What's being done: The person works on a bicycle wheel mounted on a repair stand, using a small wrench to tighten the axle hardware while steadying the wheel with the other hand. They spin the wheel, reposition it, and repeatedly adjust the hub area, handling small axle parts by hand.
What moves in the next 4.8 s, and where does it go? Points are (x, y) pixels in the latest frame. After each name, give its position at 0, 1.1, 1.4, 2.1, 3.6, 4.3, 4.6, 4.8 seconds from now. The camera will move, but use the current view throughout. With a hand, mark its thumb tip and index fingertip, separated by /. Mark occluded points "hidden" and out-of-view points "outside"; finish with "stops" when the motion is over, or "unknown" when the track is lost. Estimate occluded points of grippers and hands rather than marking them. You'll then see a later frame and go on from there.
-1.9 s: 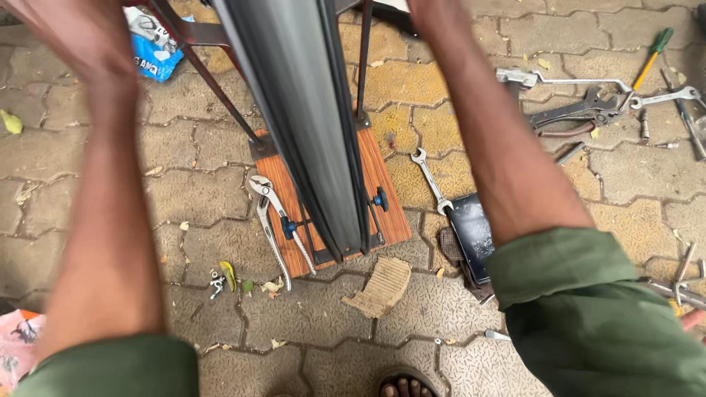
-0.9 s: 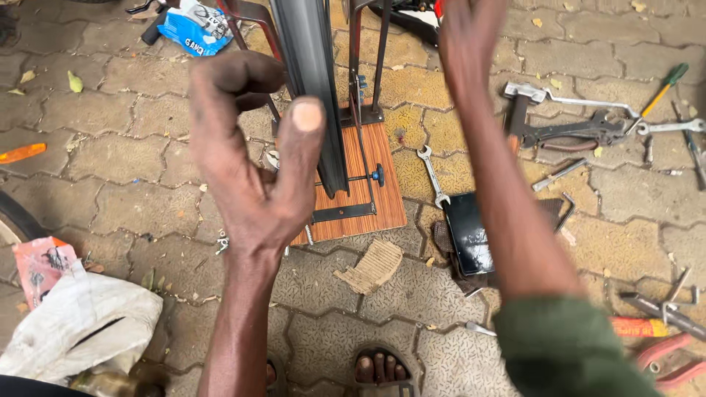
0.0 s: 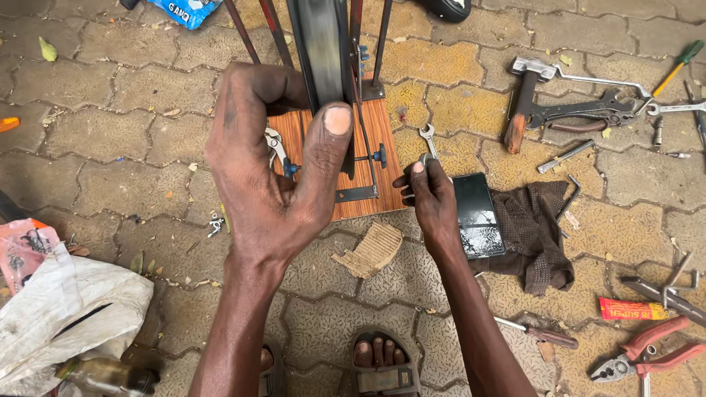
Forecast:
black bicycle wheel: (325, 61) (326, 69) (324, 72) (323, 69) (319, 61) (309, 50) stops
round silver spoke wrench: (425, 161) (418, 135) (421, 145) (427, 156) (431, 166) (433, 161) (434, 159) (437, 152)
left hand: (340, 112)/(306, 106) (295, 164)/(301, 121) (306, 165)/(297, 132) (341, 167)/(311, 134) (340, 158)/(330, 142) (350, 175)/(340, 153) (353, 178)/(346, 155) (348, 177)/(341, 151)
right hand: (418, 162)/(407, 174) (384, 159)/(394, 143) (398, 158)/(402, 152) (413, 159)/(408, 163) (420, 166)/(413, 171) (425, 165)/(414, 170) (430, 163)/(416, 168) (429, 163)/(419, 159)

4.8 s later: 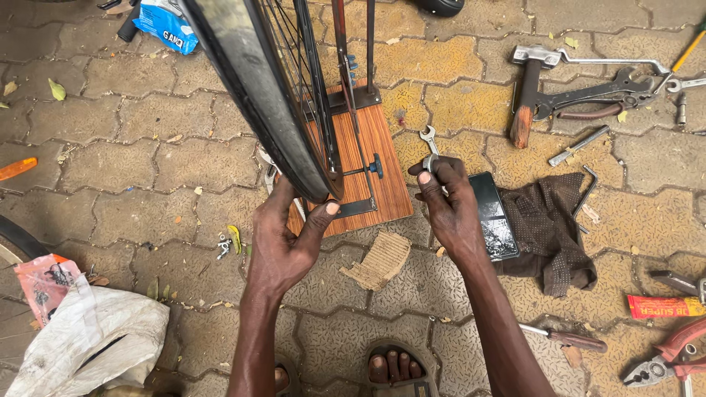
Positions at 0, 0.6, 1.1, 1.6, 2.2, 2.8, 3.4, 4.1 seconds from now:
black bicycle wheel: (276, 83) (264, 67) (266, 54) outside hidden outside outside outside
round silver spoke wrench: (430, 164) (392, 160) (373, 152) hidden hidden outside outside outside
left hand: (333, 205)/(325, 178) (335, 205)/(332, 176) (331, 209)/(327, 182) (274, 11)/outside unknown
right hand: (422, 177)/(413, 173) (385, 180)/(397, 143) (366, 178)/(376, 129) outside outside outside unknown

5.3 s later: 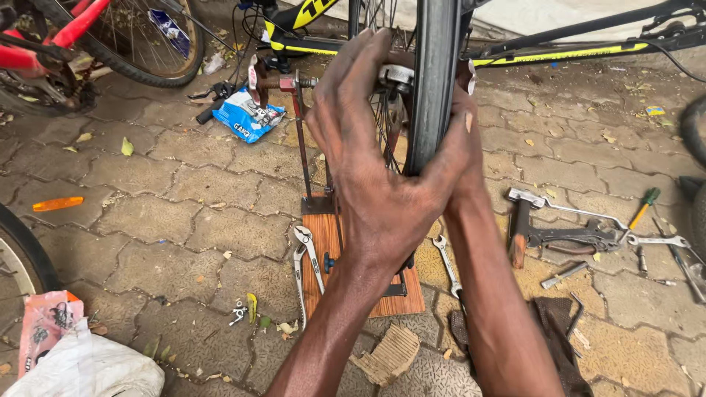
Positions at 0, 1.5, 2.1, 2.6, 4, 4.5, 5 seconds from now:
black bicycle wheel: (422, 94) (421, 174) (405, 193) (403, 198) (403, 196) (405, 197) (400, 194)
round silver spoke wrench: (396, 76) (495, 153) (477, 274) (470, 278) (459, 283) (461, 285) (464, 285)
left hand: (462, 121)/(373, 46) (433, 229)/(403, 180) (390, 256)/(382, 239) (414, 263)/(392, 245) (404, 269)/(396, 259) (402, 257)/(391, 239) (406, 272)/(392, 255)
right hand: (431, 87)/(415, 66) (490, 168)/(502, 173) (469, 285)/(478, 279) (462, 289)/(470, 285) (454, 293)/(458, 287) stops

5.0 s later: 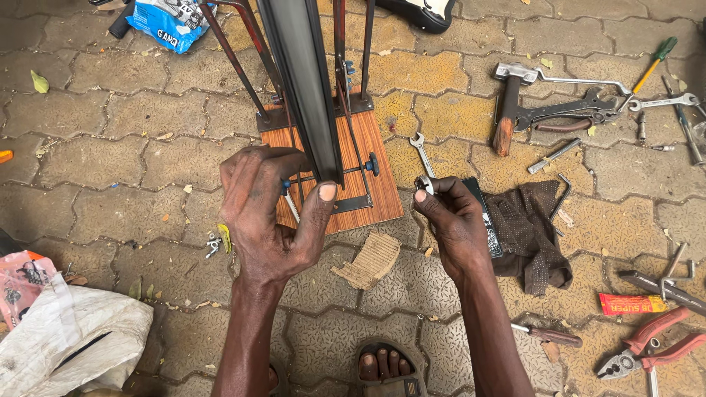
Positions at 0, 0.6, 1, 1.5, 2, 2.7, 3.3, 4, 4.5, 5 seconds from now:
black bicycle wheel: (301, 77) (294, 81) (294, 75) (288, 71) (287, 73) outside outside outside outside outside
round silver spoke wrench: (426, 186) (423, 190) (423, 190) (425, 189) (424, 189) outside hidden hidden hidden outside
left hand: (328, 183)/(306, 165) (333, 201)/(325, 175) (334, 196)/(324, 178) (299, 131)/(299, 114) (303, 154)/(324, 171) (344, 47)/outside outside outside outside outside
right hand: (418, 199)/(423, 192) (417, 202)/(422, 195) (417, 200)/(421, 196) (418, 199)/(423, 197) (418, 199)/(423, 195) outside outside outside outside outside

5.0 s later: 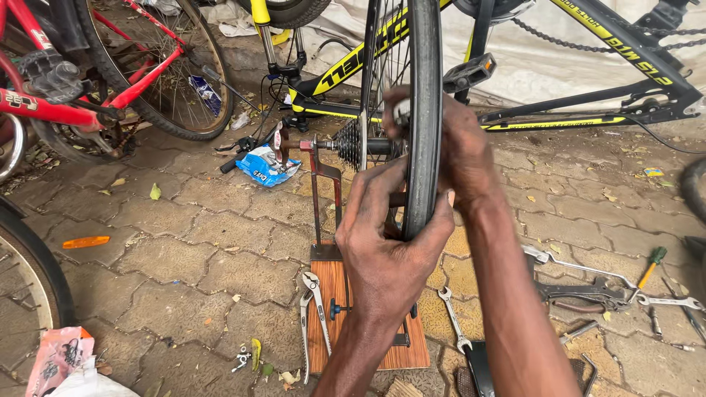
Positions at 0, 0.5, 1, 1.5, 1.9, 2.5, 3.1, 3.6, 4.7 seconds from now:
black bicycle wheel: (414, 132) (415, 130) (411, 140) (413, 148) (411, 152) (416, 148) (417, 147) (412, 159) (413, 248)
round silver spoke wrench: (402, 112) (403, 153) (401, 157) (416, 148) (428, 140) (444, 129) (446, 122) (448, 115) (472, 339)
left hand: (444, 201)/(411, 158) (453, 186)/(377, 123) (446, 194)/(369, 129) (447, 197)/(401, 139) (447, 191)/(400, 128) (476, 176)/(391, 80) (464, 167)/(407, 99) (463, 166)/(407, 103) (408, 296)/(393, 286)
right hand: (427, 101)/(398, 97) (418, 146)/(407, 131) (410, 177)/(399, 142) (413, 175)/(404, 137) (420, 145)/(415, 121) (433, 158)/(442, 122) (427, 143)/(423, 114) (457, 135)/(447, 120) (473, 346)/(466, 344)

